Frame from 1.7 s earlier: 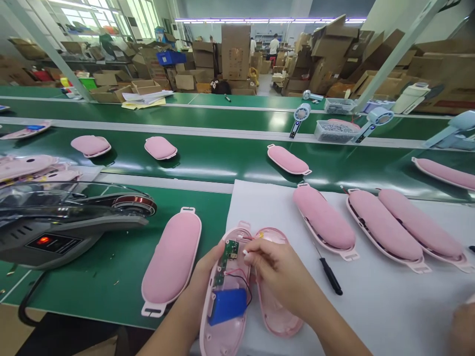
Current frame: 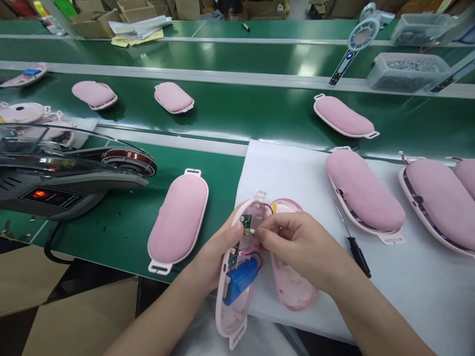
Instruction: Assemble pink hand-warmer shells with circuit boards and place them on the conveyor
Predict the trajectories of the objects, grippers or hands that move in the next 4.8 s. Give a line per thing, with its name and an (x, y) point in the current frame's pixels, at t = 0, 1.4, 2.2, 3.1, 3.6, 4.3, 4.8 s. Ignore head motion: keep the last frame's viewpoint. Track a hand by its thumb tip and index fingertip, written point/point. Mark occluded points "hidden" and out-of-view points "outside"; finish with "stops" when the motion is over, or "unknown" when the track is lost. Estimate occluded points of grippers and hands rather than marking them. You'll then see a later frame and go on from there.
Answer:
pink hand-warmer shell with circuit board: (260, 263) (264, 260) (267, 268) (271, 255) (269, 257) (267, 261) (262, 263)
black-handled screwdriver: (356, 251) (356, 251) (356, 251) (359, 250) (353, 248) (345, 245) (345, 245)
right hand: (264, 240)/(259, 250) (270, 203)/(265, 211) (271, 241)/(275, 255) (353, 253)/(358, 248) unknown

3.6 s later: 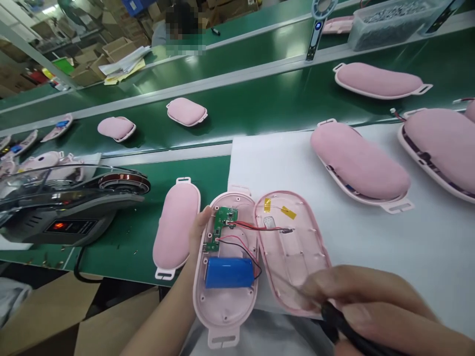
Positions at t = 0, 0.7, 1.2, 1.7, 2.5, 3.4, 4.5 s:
pink hand-warmer shell with circuit board: (256, 248) (254, 253) (246, 255) (243, 244) (240, 251) (230, 261) (222, 264)

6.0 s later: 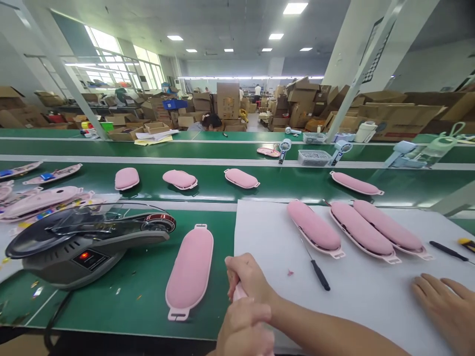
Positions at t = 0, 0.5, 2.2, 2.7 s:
pink hand-warmer shell with circuit board: (242, 302) (254, 305) (230, 288) (253, 279)
right hand: (220, 255)/(234, 292) (258, 236)/(258, 271) (226, 343)/(238, 275) (263, 278)/(260, 265)

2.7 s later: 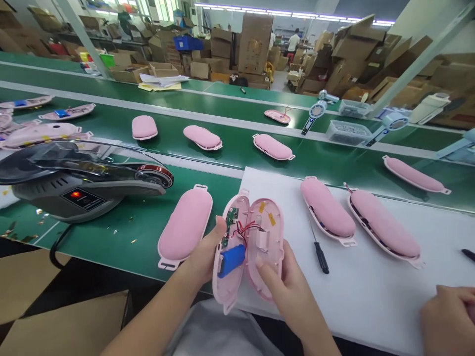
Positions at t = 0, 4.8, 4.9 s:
pink hand-warmer shell with circuit board: (248, 251) (259, 275) (265, 285)
left hand: (221, 213)/(259, 225) (254, 244)/(262, 284) (255, 246)/(263, 284)
right hand: (259, 253)/(257, 238) (204, 344)/(201, 332) (207, 333)/(201, 331)

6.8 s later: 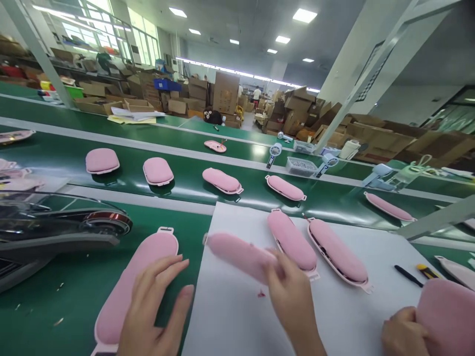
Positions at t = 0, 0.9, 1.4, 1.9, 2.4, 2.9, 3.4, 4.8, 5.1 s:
pink hand-warmer shell with circuit board: (241, 257) (272, 190) stops
pink hand-warmer shell with circuit board: (222, 181) (215, 178) (202, 281) (218, 320) (225, 322) (226, 326) (221, 321) (227, 327) (228, 328)
right hand: (268, 256)/(264, 252) (214, 185)/(218, 175) (205, 297)/(214, 266) (253, 310)/(246, 295) (241, 329)/(230, 320) (229, 295)/(218, 308) (231, 285)/(218, 285) (222, 296)/(223, 304) (228, 290)/(229, 299)

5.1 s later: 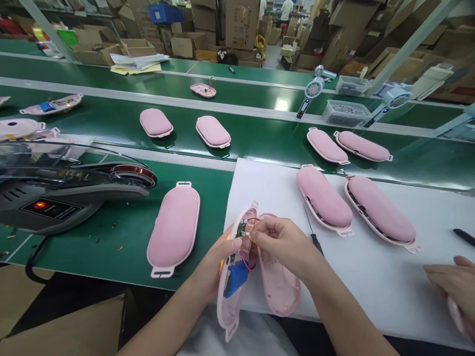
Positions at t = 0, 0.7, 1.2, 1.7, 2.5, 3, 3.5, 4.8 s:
black-handled screwdriver: (315, 239) (315, 239) (315, 239) (315, 239) (315, 239) (339, 256) (310, 291) (288, 279)
left hand: (245, 238)/(251, 240) (258, 239)/(262, 215) (238, 225)/(255, 236) unknown
right hand: (253, 239)/(254, 246) (259, 240)/(260, 247) (268, 219)/(260, 224) (257, 244)/(256, 257) (256, 246)/(260, 264) (330, 253)/(332, 256) (297, 284)/(308, 296) (276, 276)/(281, 288)

